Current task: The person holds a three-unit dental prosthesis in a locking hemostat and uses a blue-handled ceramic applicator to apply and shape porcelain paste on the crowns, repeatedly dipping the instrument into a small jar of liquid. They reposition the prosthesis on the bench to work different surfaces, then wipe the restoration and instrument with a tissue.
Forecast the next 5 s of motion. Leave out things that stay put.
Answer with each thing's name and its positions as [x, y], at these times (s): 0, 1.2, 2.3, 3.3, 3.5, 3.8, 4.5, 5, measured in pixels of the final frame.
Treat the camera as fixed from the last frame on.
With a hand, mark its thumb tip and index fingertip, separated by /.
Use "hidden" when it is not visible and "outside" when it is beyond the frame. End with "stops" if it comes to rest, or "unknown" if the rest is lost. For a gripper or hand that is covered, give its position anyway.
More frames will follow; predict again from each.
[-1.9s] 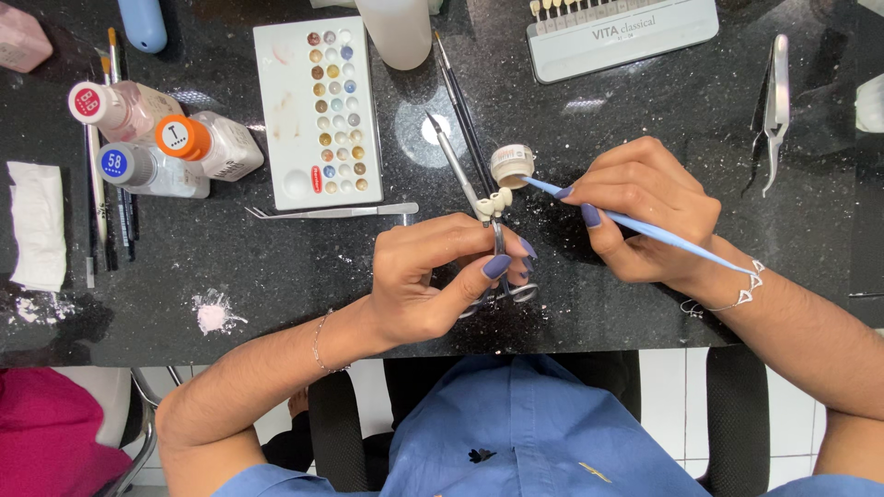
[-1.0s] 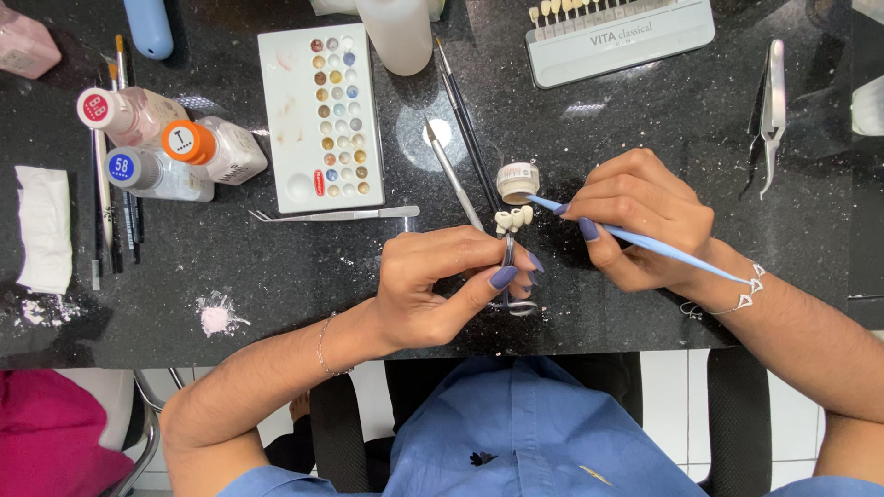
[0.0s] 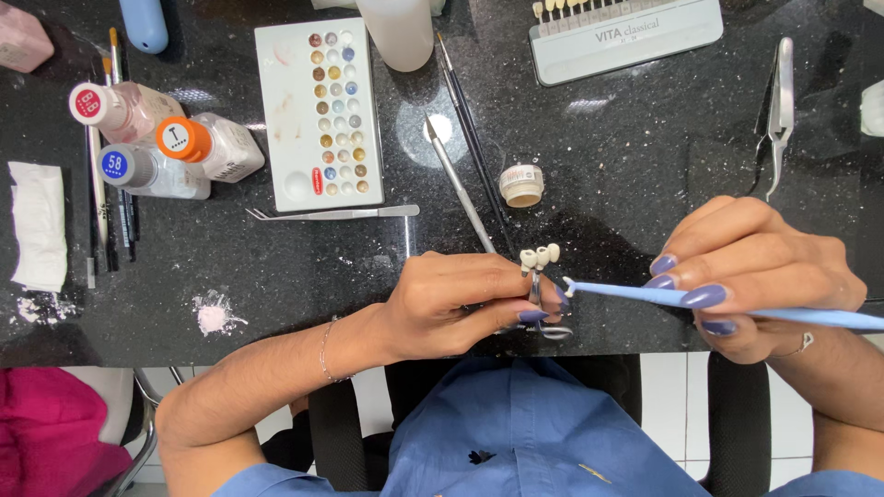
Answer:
steel hemostat clamping a three-unit dental bridge: [536, 290] [540, 303] [539, 304] [535, 306] [537, 311] stops
blue-handled ceramic applicator: [732, 306] [703, 310] [701, 312] [718, 301] [731, 297] [717, 302] stops
left hand: [530, 310]/[544, 294] [536, 325]/[548, 307] stops
right hand: [705, 316]/[704, 296] [665, 320]/[667, 298] [662, 321]/[664, 298] [690, 315]/[689, 289] [721, 305]/[705, 285] [701, 308]/[694, 289] stops

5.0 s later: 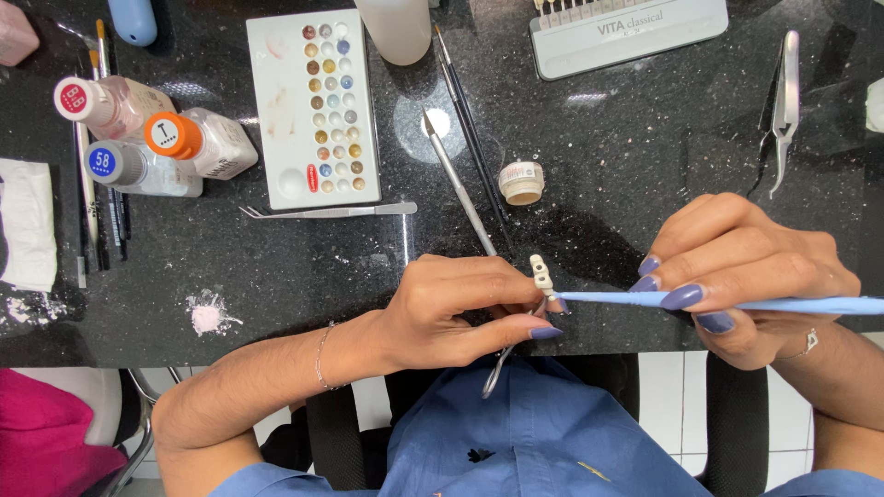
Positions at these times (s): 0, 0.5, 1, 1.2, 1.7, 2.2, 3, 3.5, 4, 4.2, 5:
steel hemostat clamping a three-unit dental bridge: [536, 312] [521, 307] [514, 311] [517, 308] [522, 293] [539, 316] [517, 285] [518, 276] [483, 302] [485, 309] [507, 311]
blue-handled ceramic applicator: [720, 301] [723, 276] [716, 256] [727, 248] [719, 160] [719, 148] [570, 447] [644, 378] [651, 268] [637, 269] [700, 206]
left hand: [539, 328]/[543, 302] [534, 312]/[533, 297] [532, 293]/[528, 291] [534, 296]/[530, 290] [529, 276]/[541, 279] [535, 321]/[556, 297] [524, 280]/[534, 281] [522, 276]/[535, 270] [477, 308]/[496, 293] [482, 322]/[501, 305] [501, 311]/[520, 312]
right hand: [700, 308]/[692, 287] [704, 277]/[700, 253] [697, 255]/[691, 241] [703, 245]/[719, 226] [713, 168]/[712, 149] [703, 153]/[718, 141] [556, 418]/[594, 434] [635, 416]/[651, 382] [601, 249]/[595, 240] [580, 244]/[581, 238] [712, 223]/[714, 193]

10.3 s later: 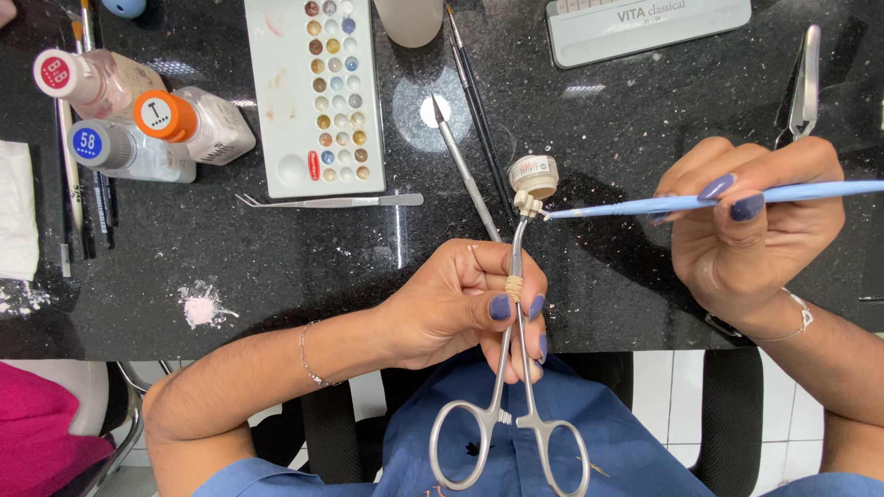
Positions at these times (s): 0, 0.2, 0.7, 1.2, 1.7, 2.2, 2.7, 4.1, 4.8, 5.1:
steel hemostat clamping a three-unit dental bridge: [514, 306] [514, 307] [541, 308] [549, 312] [548, 315] stops
blue-handled ceramic applicator: [720, 199] [724, 192] [746, 177] [730, 189] [718, 190] [725, 184] [722, 191] [730, 187] [723, 192] [724, 191]
left hand: [506, 300]/[525, 309] [505, 300]/[524, 309] [547, 319]/[566, 300] [555, 305]/[585, 303] [554, 305]/[581, 310] [553, 308]/[579, 314] stops
right hand: [733, 203]/[732, 182] [734, 198]/[732, 181] [778, 180]/[768, 173] [765, 176]/[752, 178] [729, 182]/[722, 177] [740, 175]/[731, 178] [739, 178]/[732, 178] stops

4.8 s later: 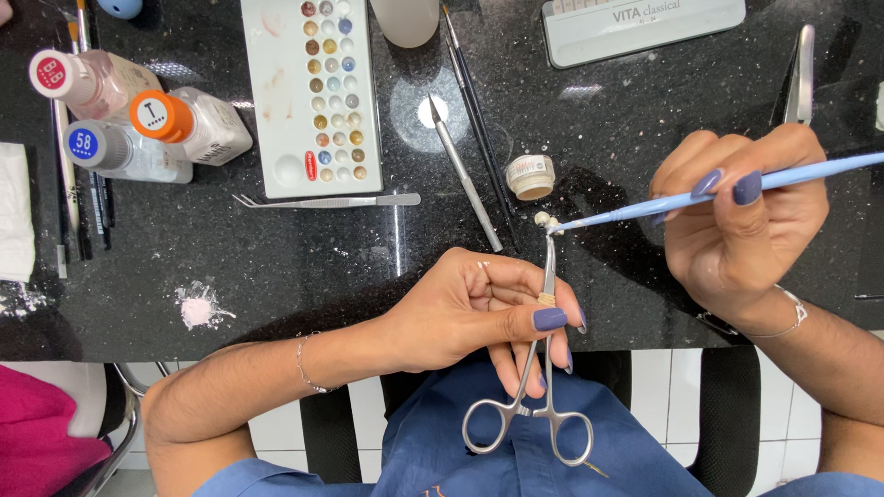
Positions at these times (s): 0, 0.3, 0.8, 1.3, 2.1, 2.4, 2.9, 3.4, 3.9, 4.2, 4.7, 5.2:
steel hemostat clamping a three-unit dental bridge: [544, 320] [544, 320] [544, 319] [548, 316] [546, 310] [541, 315] [552, 342] [541, 292] [534, 282] [536, 288] [530, 275] [481, 253]
blue-handled ceramic applicator: [718, 191] [719, 190] [725, 190] [754, 201] [736, 177] [736, 182] [736, 217] [739, 209] [763, 256] [765, 232] [763, 186] [602, 182]
left hand: [550, 311]/[574, 319] [550, 313]/[575, 318] [551, 314]/[572, 319] [552, 333]/[580, 315] [549, 342]/[566, 329] [546, 346]/[568, 326] [549, 341]/[569, 329] [534, 296]/[562, 312] [528, 276]/[559, 296] [534, 296]/[547, 282] [532, 291]/[547, 277] [491, 262]/[505, 258]
right hand: [732, 182]/[727, 178] [739, 182]/[729, 180] [739, 184]/[735, 178] [824, 192]/[789, 188] [751, 196]/[749, 167] [733, 204]/[742, 175] [744, 240]/[754, 209] [769, 220]/[737, 207] [765, 274]/[722, 301] [776, 234]/[735, 256] [796, 184]/[746, 200] [595, 201]/[624, 200]

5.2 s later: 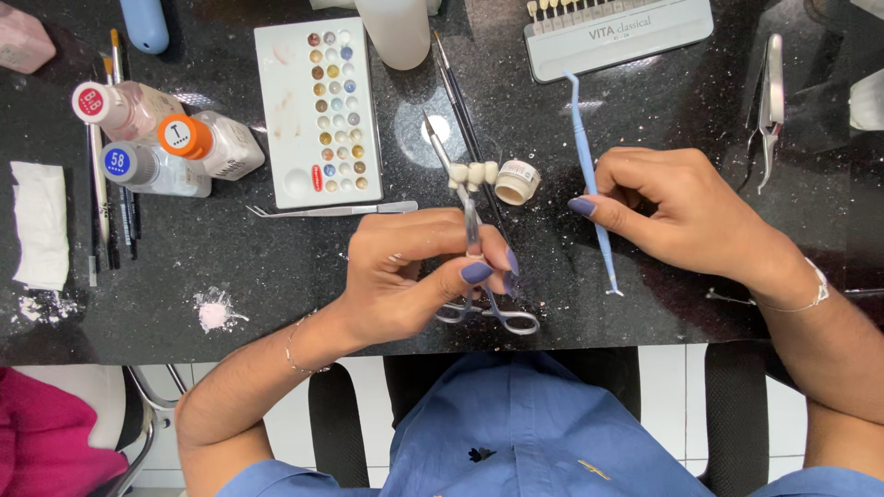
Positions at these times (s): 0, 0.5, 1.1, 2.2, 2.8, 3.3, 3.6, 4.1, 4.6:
steel hemostat clamping a three-unit dental bridge: [475, 254] [478, 251] [479, 319] [476, 312] [461, 306] [453, 304] [458, 310] [454, 302] [454, 299]
blue-handled ceramic applicator: [591, 186] [586, 185] [568, 132] stops
white tissue sheet: hidden hidden outside hidden [776, 76] [749, 218] [666, 290] [608, 326] [661, 337]
left hand: [484, 262]/[499, 259] [481, 259]/[498, 259] [482, 326]/[495, 329] [484, 312]/[500, 318] [464, 313]/[477, 318] [452, 315]/[471, 315] [460, 321]/[473, 325] [455, 311]/[475, 310] [457, 308]/[475, 309]
right hand: [588, 206]/[616, 205] [584, 206]/[610, 197] [562, 127]/[590, 147] unknown

